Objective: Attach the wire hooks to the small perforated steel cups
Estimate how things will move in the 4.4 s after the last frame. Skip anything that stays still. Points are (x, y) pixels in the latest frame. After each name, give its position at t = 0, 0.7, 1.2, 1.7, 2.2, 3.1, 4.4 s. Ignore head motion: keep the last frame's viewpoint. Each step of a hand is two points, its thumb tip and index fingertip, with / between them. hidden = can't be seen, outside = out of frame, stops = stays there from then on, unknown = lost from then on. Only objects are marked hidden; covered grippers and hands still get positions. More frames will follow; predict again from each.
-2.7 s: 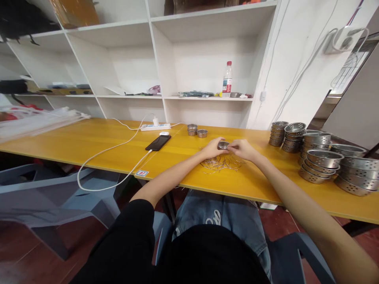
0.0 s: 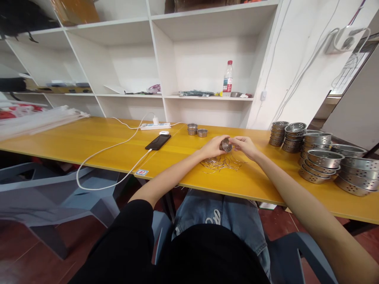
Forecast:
small perforated steel cup: (226, 145) (226, 145) (226, 145) (226, 145) (226, 145) (226, 145) (214, 132)
left hand: (227, 152)/(231, 138) (229, 153)/(231, 140) (229, 153)/(231, 140) (228, 153)/(232, 140) (228, 152)/(232, 141) (227, 152)/(232, 139) (217, 136)/(215, 128)

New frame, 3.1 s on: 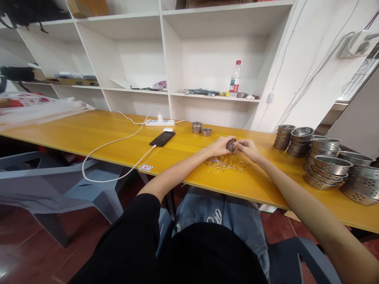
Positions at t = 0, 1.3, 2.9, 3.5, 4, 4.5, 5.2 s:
small perforated steel cup: (231, 146) (220, 132) (205, 130) stops
small perforated steel cup: hidden hidden hidden hidden (295, 115) (229, 139) (239, 144)
small perforated steel cup: hidden hidden hidden hidden (297, 111) (229, 136) hidden
left hand: (231, 153)/(237, 141) (222, 136)/(221, 128) (227, 137)/(226, 137) (226, 137)/(225, 139) (227, 137)/(227, 137) (230, 146)/(229, 132) (224, 145)/(217, 144)
right hand: (233, 143)/(236, 149) (236, 140)/(232, 139) (280, 131)/(282, 127) unknown

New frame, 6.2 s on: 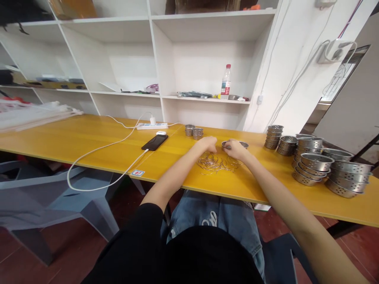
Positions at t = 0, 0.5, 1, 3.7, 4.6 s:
small perforated steel cup: (226, 146) (223, 145) (222, 146) stops
left hand: (213, 152)/(213, 150) (214, 142)/(214, 140) (215, 143)/(217, 142) (215, 139)/(213, 140) (217, 143)/(219, 144)
right hand: (224, 148)/(224, 151) (219, 149)/(219, 147) (219, 151)/(223, 136) (230, 142)/(231, 126) (215, 153)/(221, 137)

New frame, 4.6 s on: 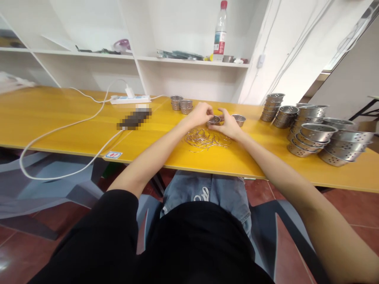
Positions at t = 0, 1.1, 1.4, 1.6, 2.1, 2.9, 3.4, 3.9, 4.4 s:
right hand: (209, 128)/(215, 109) (210, 128)/(212, 116) (210, 128)/(213, 120) (213, 123)/(213, 121) (216, 119)/(213, 122) (218, 116)/(214, 120) (218, 117)/(214, 115) (218, 119)/(212, 121) (220, 123)/(212, 118)

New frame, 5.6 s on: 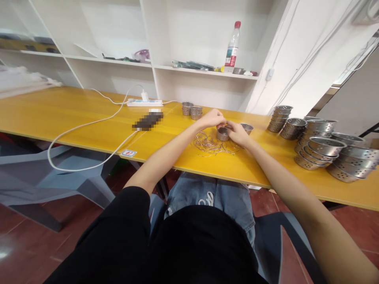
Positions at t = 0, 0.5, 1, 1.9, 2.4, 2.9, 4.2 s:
left hand: (224, 123)/(223, 127) (223, 123)/(222, 127) (225, 126)/(224, 129) (228, 133)/(227, 133) (230, 135)/(226, 134) (231, 135)/(225, 134) unknown
right hand: (225, 130)/(219, 126) (225, 127)/(220, 127) (224, 129)/(221, 129) (223, 131)/(228, 134) stops

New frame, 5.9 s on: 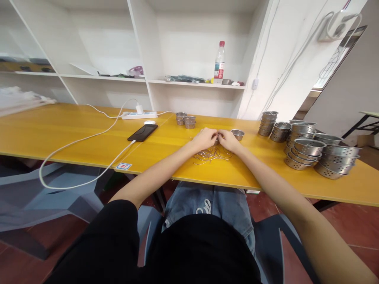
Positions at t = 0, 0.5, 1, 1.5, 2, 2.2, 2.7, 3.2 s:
small perforated steel cup: (217, 140) (213, 130) (199, 128) (186, 126) (174, 124) stops
small perforated steel cup: (237, 135) (237, 135) (237, 135) (237, 135) (233, 133) (226, 133) (219, 134) (216, 133)
left hand: (215, 136)/(217, 138) (213, 133)/(210, 137) (177, 126)/(174, 122) (175, 127)/(175, 125) (192, 123)/(193, 123) (208, 136)/(209, 137) (204, 140)/(210, 142) (205, 145)/(208, 147)
right hand: (219, 135)/(214, 138) (220, 130)/(217, 132) (222, 134)/(217, 133) (226, 132)/(221, 132) (232, 134)/(231, 136) (227, 136)/(225, 138) (223, 136)/(219, 137) (220, 137)/(215, 138)

